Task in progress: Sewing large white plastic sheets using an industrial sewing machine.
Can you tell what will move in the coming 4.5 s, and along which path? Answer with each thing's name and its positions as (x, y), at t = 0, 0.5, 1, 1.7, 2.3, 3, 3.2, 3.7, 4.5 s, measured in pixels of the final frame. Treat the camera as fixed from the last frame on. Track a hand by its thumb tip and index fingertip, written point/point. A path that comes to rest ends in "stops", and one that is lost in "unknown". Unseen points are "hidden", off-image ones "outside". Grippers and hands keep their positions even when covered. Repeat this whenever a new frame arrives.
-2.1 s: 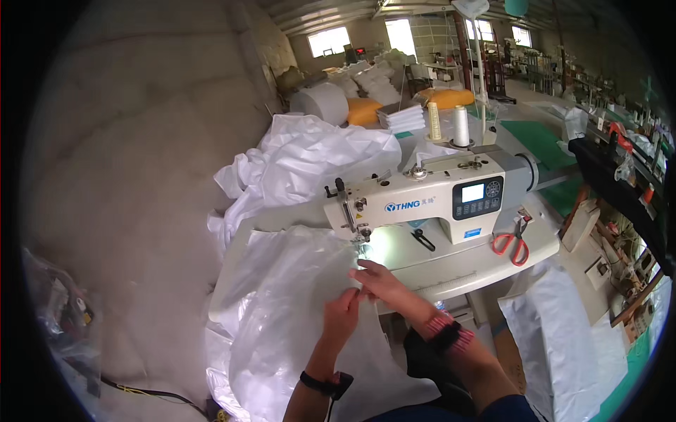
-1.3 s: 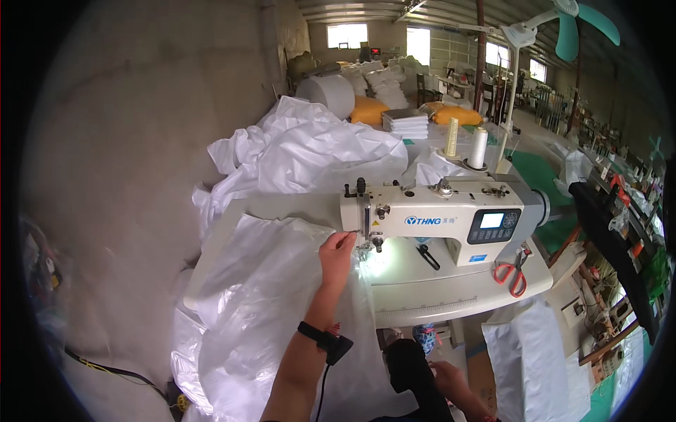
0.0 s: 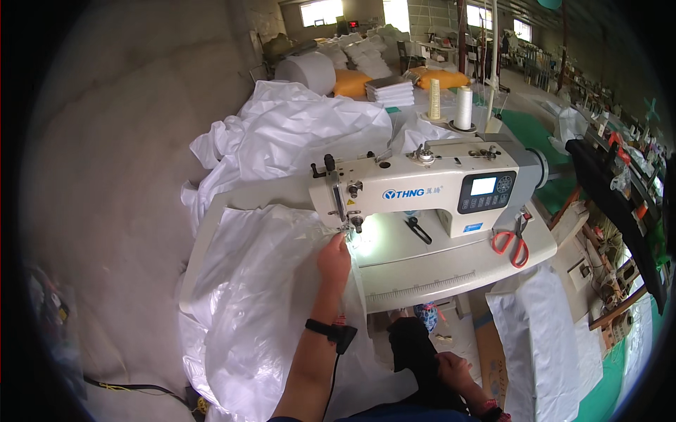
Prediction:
black thread snips: (418, 230) (418, 230) (418, 230) (418, 230) (418, 230) (422, 229) (425, 282) (426, 359) (416, 362)
left hand: (342, 240)/(341, 233) (384, 300)/(384, 297) (386, 367)/(402, 356) (327, 401)/(329, 400) (360, 382)/(365, 379) (366, 318)/(370, 320) (379, 328)/(382, 330) (403, 358)/(407, 359) (397, 363)/(401, 362)
right hand: (441, 359)/(438, 358) (416, 294)/(415, 285) (395, 365)/(394, 362) (428, 411)/(415, 406) (377, 387)/(369, 369) (417, 237)/(419, 230) (429, 291)/(427, 282) (423, 374)/(429, 352) (418, 374)/(421, 360)

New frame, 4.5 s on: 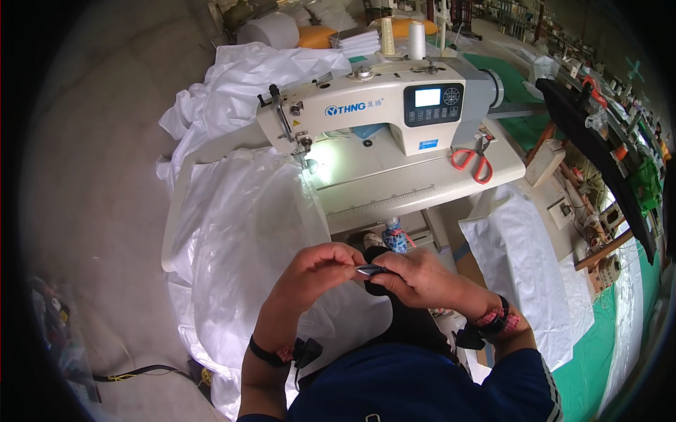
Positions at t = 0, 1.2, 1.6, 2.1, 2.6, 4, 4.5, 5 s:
black thread snips: (371, 270) (392, 173) stops
left hand: (351, 271)/(355, 270) (285, 208)/(286, 209) (297, 176)/(297, 177) (294, 172)/(294, 175) (293, 176)/(290, 179) (323, 263)/(320, 253) (245, 196)/(248, 188) (298, 176)/(297, 173)
right hand: (376, 284)/(377, 268) (363, 214)/(356, 214) (336, 167)/(333, 167) (314, 164)/(313, 162) (310, 167)/(314, 169) (332, 254)/(332, 253) (492, 68)/(505, 62) (506, 96)/(507, 98)

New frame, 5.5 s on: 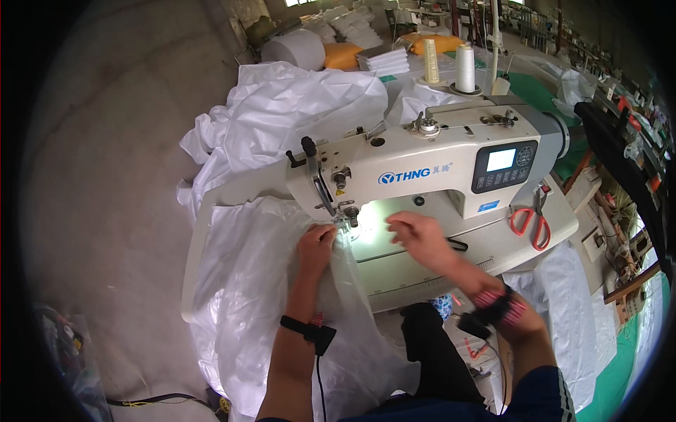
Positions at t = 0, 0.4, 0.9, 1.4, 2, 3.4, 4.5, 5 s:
right hand: (399, 227)/(390, 225) (361, 216)/(361, 213) (361, 216)/(359, 211) (362, 220)/(360, 219) (361, 221)/(358, 218) (350, 229)/(360, 230) (361, 223)/(359, 220) (345, 231)/(363, 236)

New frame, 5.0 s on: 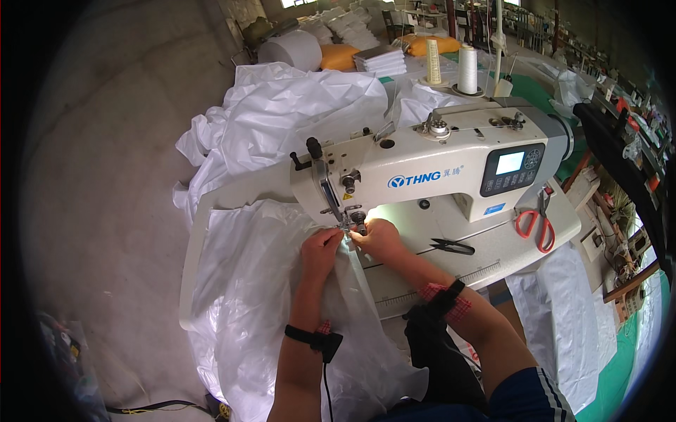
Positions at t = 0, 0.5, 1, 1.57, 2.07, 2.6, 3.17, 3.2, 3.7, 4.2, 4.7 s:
translucent white plastic sheet: (270, 298) (270, 298) (270, 298) (270, 298) (270, 298) (270, 298) (270, 298) (270, 298) (285, 310) stops
left hand: (341, 235)/(338, 231) (342, 236)/(340, 231) (342, 237)/(341, 232) (342, 236)/(341, 232) (342, 236)/(341, 232) (342, 235)/(341, 232) (340, 235)/(339, 229) (340, 235)/(338, 228) (295, 303)/(278, 288) (289, 294)/(274, 274) (293, 289)/(280, 270)
right hand: (348, 235)/(366, 240) (347, 233)/(367, 237) (350, 237)/(361, 234) (350, 235)/(363, 233) (350, 236)/(361, 234) (352, 231)/(366, 234) (350, 228)/(365, 233) (351, 228)/(364, 233) (404, 344)/(412, 330) (385, 361)/(383, 349) (377, 324)/(378, 298)

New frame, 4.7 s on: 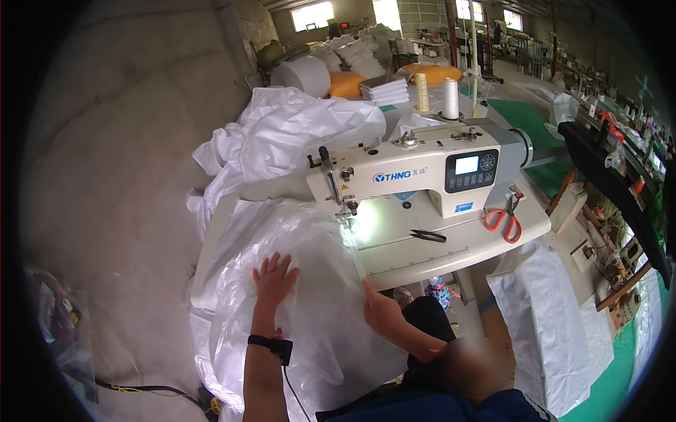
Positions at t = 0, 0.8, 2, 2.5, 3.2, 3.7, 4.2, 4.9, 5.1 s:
translucent white plastic sheet: (287, 290) (288, 286) (287, 282) (287, 285) (292, 297) (300, 309) (288, 300) (281, 276) (279, 267)
left hand: (297, 272)/(288, 258) (298, 265)/(290, 251) (282, 259)/(273, 246) (354, 341)/(347, 335) (388, 365)/(382, 364) (403, 404)/(403, 393) (206, 385)/(197, 374) (201, 314)/(208, 304) (204, 287)/(212, 280)
right hand: (367, 302)/(368, 279) (363, 308)/(364, 283) (354, 268)/(358, 255) (380, 343)/(373, 341) (388, 341)/(379, 339) (410, 344)/(398, 332) (391, 365)/(383, 350) (371, 336)/(364, 318) (368, 322)/(364, 303)

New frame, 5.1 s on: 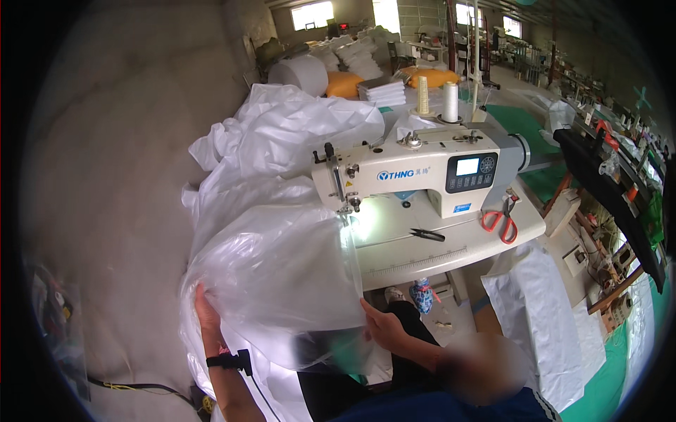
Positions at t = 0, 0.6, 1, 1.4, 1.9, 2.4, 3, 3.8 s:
translucent white plastic sheet: (277, 264) (273, 240) (269, 237) (269, 239) (263, 249) (260, 237) (266, 235) (266, 238)
left hand: (201, 282)/(208, 275) (220, 249)/(228, 251) (216, 240)/(226, 238) (164, 273)/(175, 272) (341, 302)/(335, 286) (333, 237)/(334, 236) (343, 252)/(345, 241) (348, 255)/(350, 247)
right hand: (367, 320)/(363, 300) (357, 275)/(360, 269) (353, 253)/(354, 241) (358, 245)/(362, 244) (355, 259)/(362, 259) (350, 241)/(353, 239) (356, 250)/(356, 248) (364, 253)/(357, 248)

